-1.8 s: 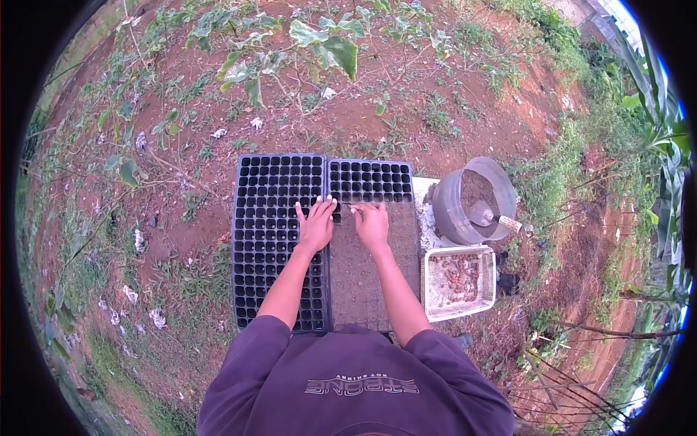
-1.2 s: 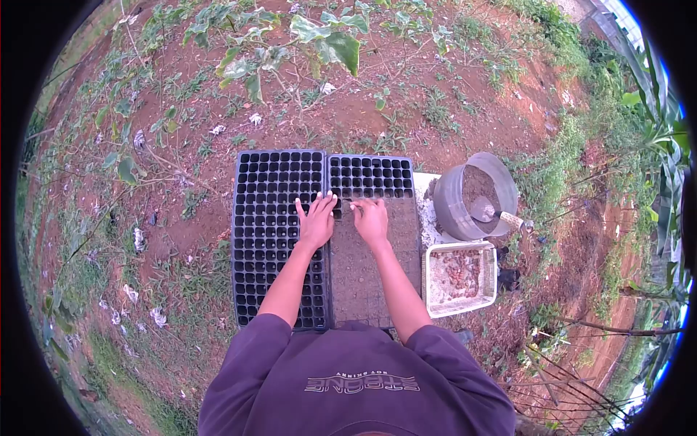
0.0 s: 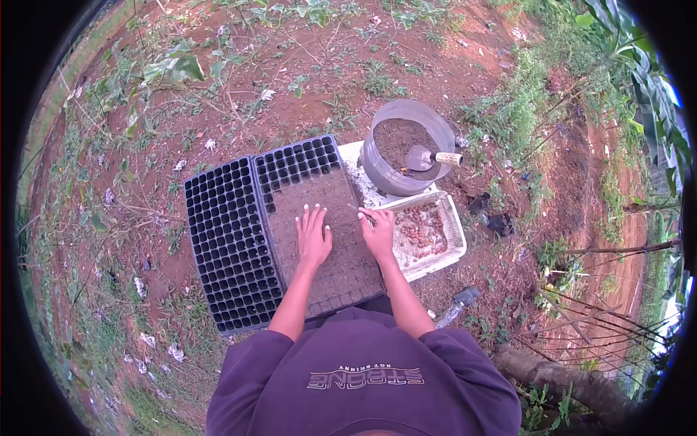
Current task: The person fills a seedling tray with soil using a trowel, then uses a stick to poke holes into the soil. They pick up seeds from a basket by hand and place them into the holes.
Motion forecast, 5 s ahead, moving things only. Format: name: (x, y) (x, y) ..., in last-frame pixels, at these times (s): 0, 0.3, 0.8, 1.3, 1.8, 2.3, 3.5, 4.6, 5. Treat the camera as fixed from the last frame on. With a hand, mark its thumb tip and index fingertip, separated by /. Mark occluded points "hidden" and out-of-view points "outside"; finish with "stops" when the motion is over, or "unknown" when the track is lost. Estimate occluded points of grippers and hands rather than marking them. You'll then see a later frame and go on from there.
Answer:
small thin wooden stick: (356, 208) (331, 208) (286, 196) (276, 192) stops
left hand: (326, 229)/(323, 210) (295, 231)/(287, 214) (273, 219)/(265, 202) (271, 212)/(266, 193) stops
right hand: (361, 216)/(362, 209) (338, 215)/(337, 208) (293, 202)/(292, 195) (282, 197)/(282, 192) (282, 196)/(281, 192) (284, 196)/(283, 192) stops

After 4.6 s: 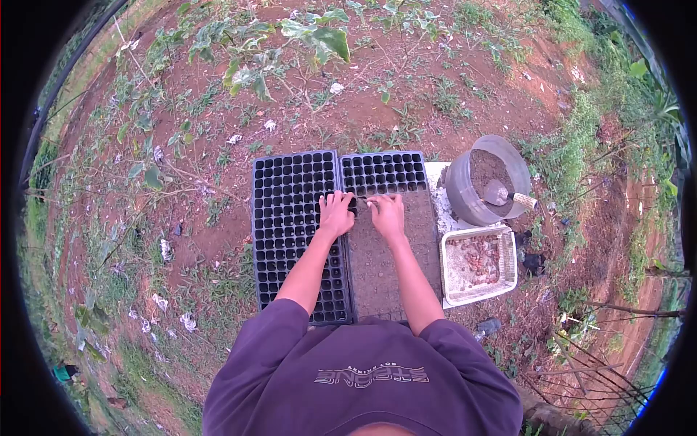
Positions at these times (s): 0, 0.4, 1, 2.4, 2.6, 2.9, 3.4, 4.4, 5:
small thin wooden stick: (364, 199) (365, 200) (409, 219) (460, 263) stops
left hand: (348, 214)/(350, 195) (348, 214)/(349, 195) (381, 232)/(377, 212) (450, 258)/(447, 234) (457, 253)/(457, 229) (458, 253)/(458, 229) unknown
right hand: (370, 205)/(370, 200) (371, 205)/(371, 201) (415, 229)/(417, 222) (484, 261)/(484, 255) (488, 255)/(487, 247) (483, 252)/(482, 243) (472, 249)/(473, 242) (472, 250)/(472, 247) (424, 248)/(425, 243)

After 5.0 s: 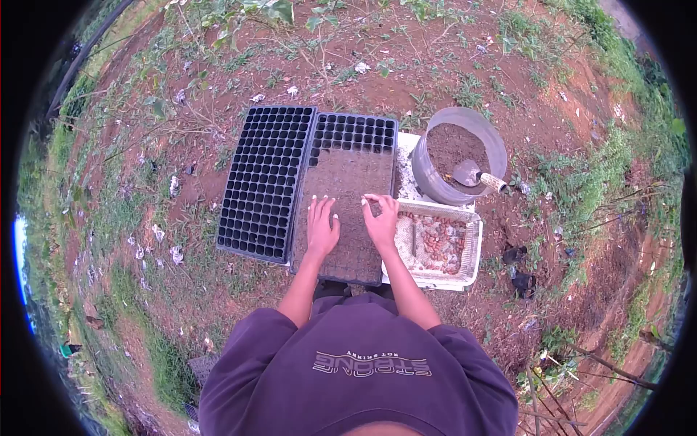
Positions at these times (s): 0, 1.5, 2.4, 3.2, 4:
left hand: (334, 218)/(332, 200) (311, 163)/(312, 145) unknown
right hand: (364, 203)/(367, 198) (330, 158)/(329, 151) (331, 164)/(330, 152) (332, 167)/(331, 154) (359, 209)/(354, 196)

